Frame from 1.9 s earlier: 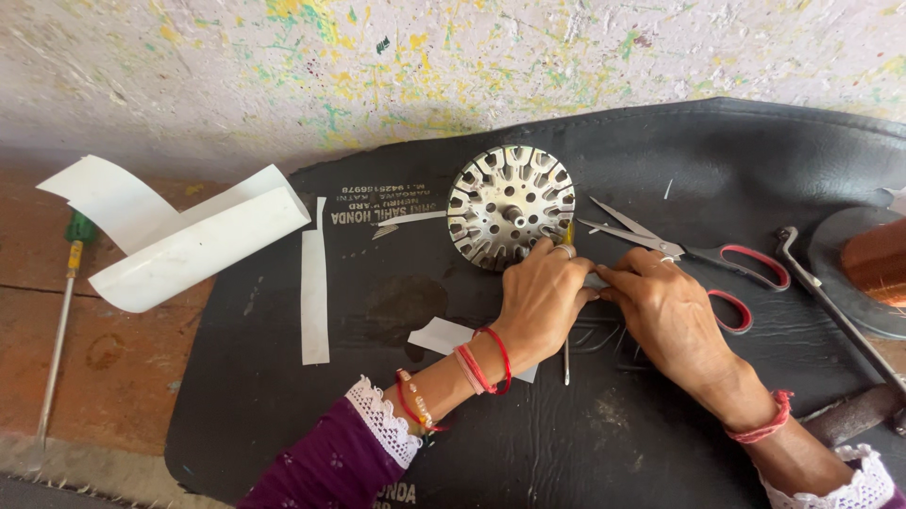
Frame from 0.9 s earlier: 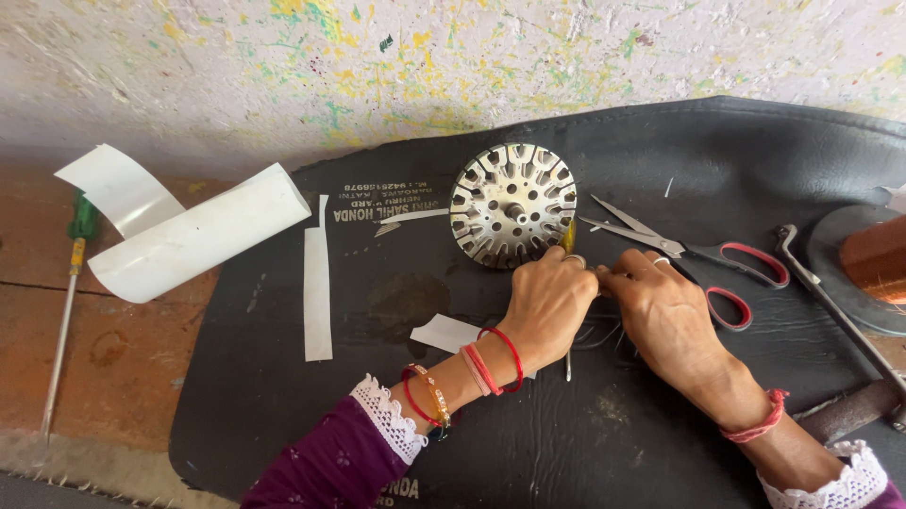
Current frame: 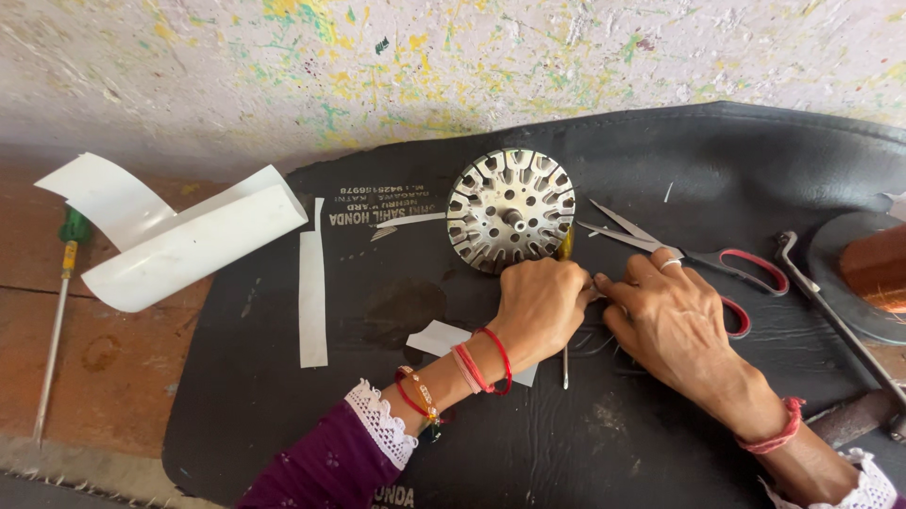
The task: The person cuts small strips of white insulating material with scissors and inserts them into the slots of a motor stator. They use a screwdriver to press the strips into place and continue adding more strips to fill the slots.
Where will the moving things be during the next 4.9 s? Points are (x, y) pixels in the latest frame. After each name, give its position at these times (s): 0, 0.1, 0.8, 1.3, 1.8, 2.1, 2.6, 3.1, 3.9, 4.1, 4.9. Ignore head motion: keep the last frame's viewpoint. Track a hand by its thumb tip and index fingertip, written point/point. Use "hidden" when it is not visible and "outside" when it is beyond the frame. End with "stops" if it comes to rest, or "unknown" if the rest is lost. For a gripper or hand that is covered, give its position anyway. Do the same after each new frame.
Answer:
scissors with red and black handles: (699, 259) (699, 259) (666, 259) (661, 261) (652, 253) (649, 250) (660, 257) (691, 278) (695, 268) (753, 321) (753, 321)
yellow-handled screwdriver: (566, 245) (566, 245) (566, 245) (572, 240) (573, 236) (577, 237) (578, 238) (578, 238) (578, 238) (578, 238) (621, 256)
left hand: (593, 288)/(575, 299) (587, 293)/(571, 301) (591, 298)/(594, 279) (568, 291)/(582, 290) (584, 281)/(569, 275) (591, 301)/(582, 277) (586, 302)/(592, 274) (585, 299)/(581, 293) (587, 298)/(576, 288) (591, 294)/(586, 283) (599, 282)/(589, 266)
right hand: (614, 307)/(609, 287) (618, 303)/(602, 280) (643, 258)/(644, 239) (642, 268)/(633, 245) (640, 260)/(640, 228) (659, 253)/(654, 235) (657, 261)/(660, 227) (655, 272)/(653, 266) (649, 261)/(660, 242) (601, 290)/(614, 277) (655, 252)/(645, 233)

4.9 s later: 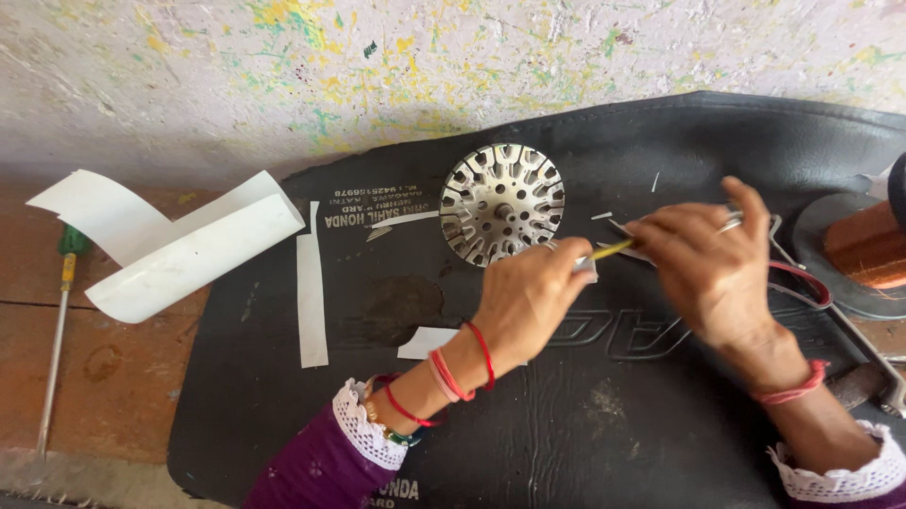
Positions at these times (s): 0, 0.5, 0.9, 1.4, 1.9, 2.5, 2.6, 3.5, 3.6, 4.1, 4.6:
yellow-handled screwdriver: (612, 250) (725, 265) (738, 303) (751, 305) (759, 307) (723, 291) stops
small white insulation piece: (587, 269) (584, 271) (590, 268) (611, 259) (592, 257) (591, 269) (592, 272) (616, 269) (613, 268) (600, 261) (597, 277)
left hand: (590, 276)/(580, 261) (583, 262)/(587, 275) (577, 278)/(570, 271) (602, 274)/(605, 255) (576, 250)/(582, 244) (579, 259)/(581, 252) (583, 262)/(583, 255) (609, 285)/(611, 265) (606, 279)/(610, 262) (593, 269)/(594, 262) (590, 273)/(592, 276)
right hand: (645, 245)/(634, 226) (620, 270)/(601, 250) (603, 271)/(619, 259) (628, 257)/(637, 248) (633, 251)/(651, 235) (608, 273)/(603, 261) (605, 277)/(602, 266) (632, 257)/(623, 256) (626, 259)/(620, 255) (610, 273)/(608, 263) (605, 285)/(600, 273)

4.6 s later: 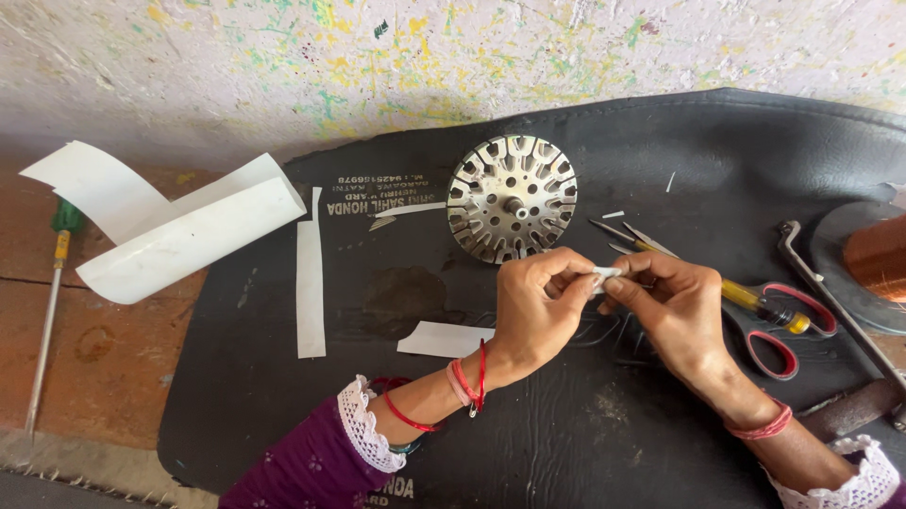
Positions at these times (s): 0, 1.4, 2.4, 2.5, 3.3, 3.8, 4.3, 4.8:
left hand: (596, 273)/(598, 276) (606, 280)/(608, 275) (598, 263)/(598, 260) (601, 275)/(597, 257) (592, 266)/(595, 260) (604, 288)/(598, 280) (595, 265)/(593, 261) (599, 267)/(600, 262)
right hand: (611, 285)/(606, 273) (615, 263)/(610, 260) (621, 262)/(619, 261) (623, 263)/(624, 260) (617, 273)/(617, 264) (628, 280)/(627, 272) (622, 268)/(618, 251) (618, 274)/(616, 261)

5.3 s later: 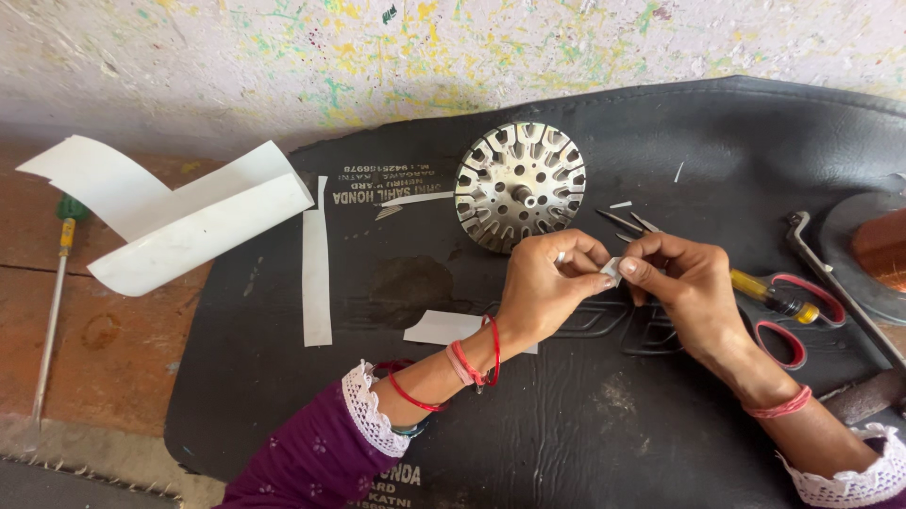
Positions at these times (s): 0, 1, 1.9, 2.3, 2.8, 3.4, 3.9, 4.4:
scissors with red and black handles: (747, 307) (747, 307) (677, 273) (671, 265) (746, 299) (764, 305) (755, 302) (752, 289)
yellow-handled screwdriver: (740, 281) (768, 290) (706, 231) stops
small white insulation piece: (612, 270) (588, 276) (586, 274) (588, 269) (584, 268) stops
left hand: (610, 277)/(605, 265) (585, 274)/(574, 266) (580, 283)/(573, 272) (568, 278)/(572, 276) (575, 281)/(567, 278) (575, 296)/(573, 276) (580, 303)/(583, 270) (574, 301)/(587, 266)
right hand: (623, 263)/(620, 265) (641, 259)/(648, 245) (637, 271)/(643, 239) (649, 267)/(663, 256) (627, 253)/(627, 238) (633, 281)/(624, 259) (621, 276)/(613, 259) (625, 279)/(620, 263)

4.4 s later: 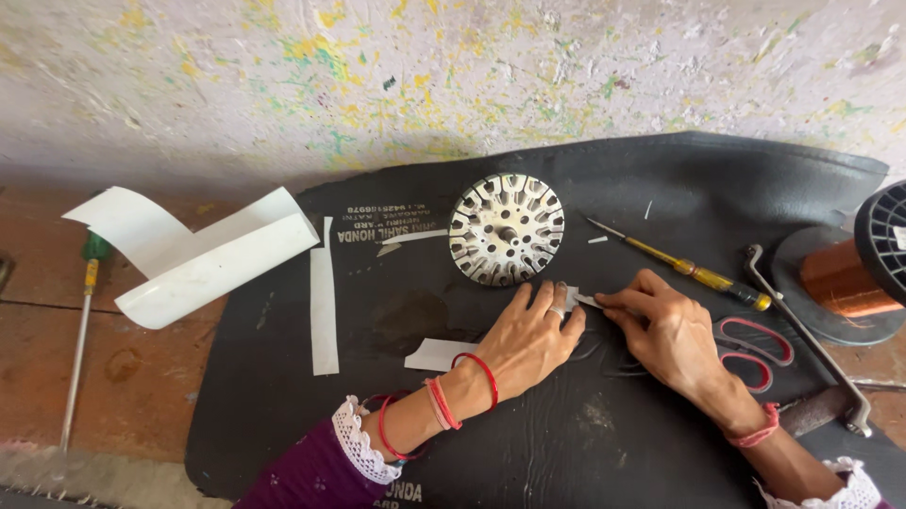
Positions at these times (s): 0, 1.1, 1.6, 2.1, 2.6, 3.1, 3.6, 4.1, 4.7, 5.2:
scissors with red and black handles: (715, 335) (715, 346) (711, 336) (716, 337) (717, 339) (712, 336) (713, 338) (712, 330) (746, 334) (744, 337)
left hand: (563, 335)/(575, 302) (564, 345)/(575, 312) (554, 330)/(584, 277) (557, 328)/(581, 279) (557, 341)/(557, 323) (556, 345)/(555, 330) (558, 343)/(558, 329) (559, 340)/(556, 323) (555, 305)/(584, 296) (573, 317)/(549, 303)
right hand: (610, 314)/(605, 298) (613, 306)/(608, 291) (607, 314)/(600, 302) (616, 328)/(603, 316) (614, 321)/(605, 307) (609, 314)/(602, 303) (612, 305)/(604, 290) (609, 315)/(600, 304) (640, 299)/(632, 283) (637, 298)/(632, 281)

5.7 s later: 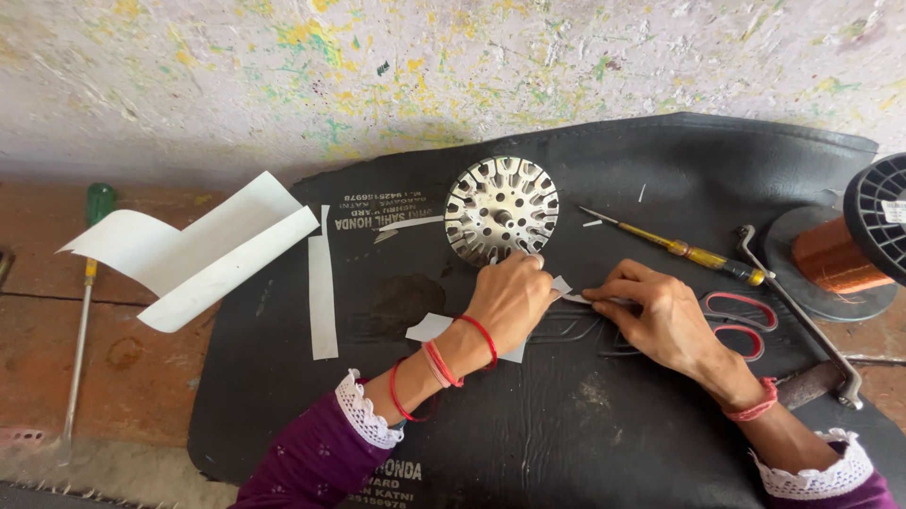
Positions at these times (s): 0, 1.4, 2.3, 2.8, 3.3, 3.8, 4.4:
scissors with red and black handles: (704, 314) (706, 315) (705, 327) (699, 332) (708, 329) (723, 331) (699, 323)
left hand: (557, 295)/(538, 292) (551, 320)/(556, 302) (552, 317)/(548, 316) (549, 321)/(546, 315) (554, 329)/(548, 327) (552, 302)/(561, 291) (545, 288)/(551, 268)
right hand: (597, 307)/(588, 293) (605, 306)/(595, 292) (601, 302)/(598, 291) (599, 324)/(591, 316) (605, 317)/(596, 307) (625, 277)/(619, 263) (560, 302)/(570, 284)

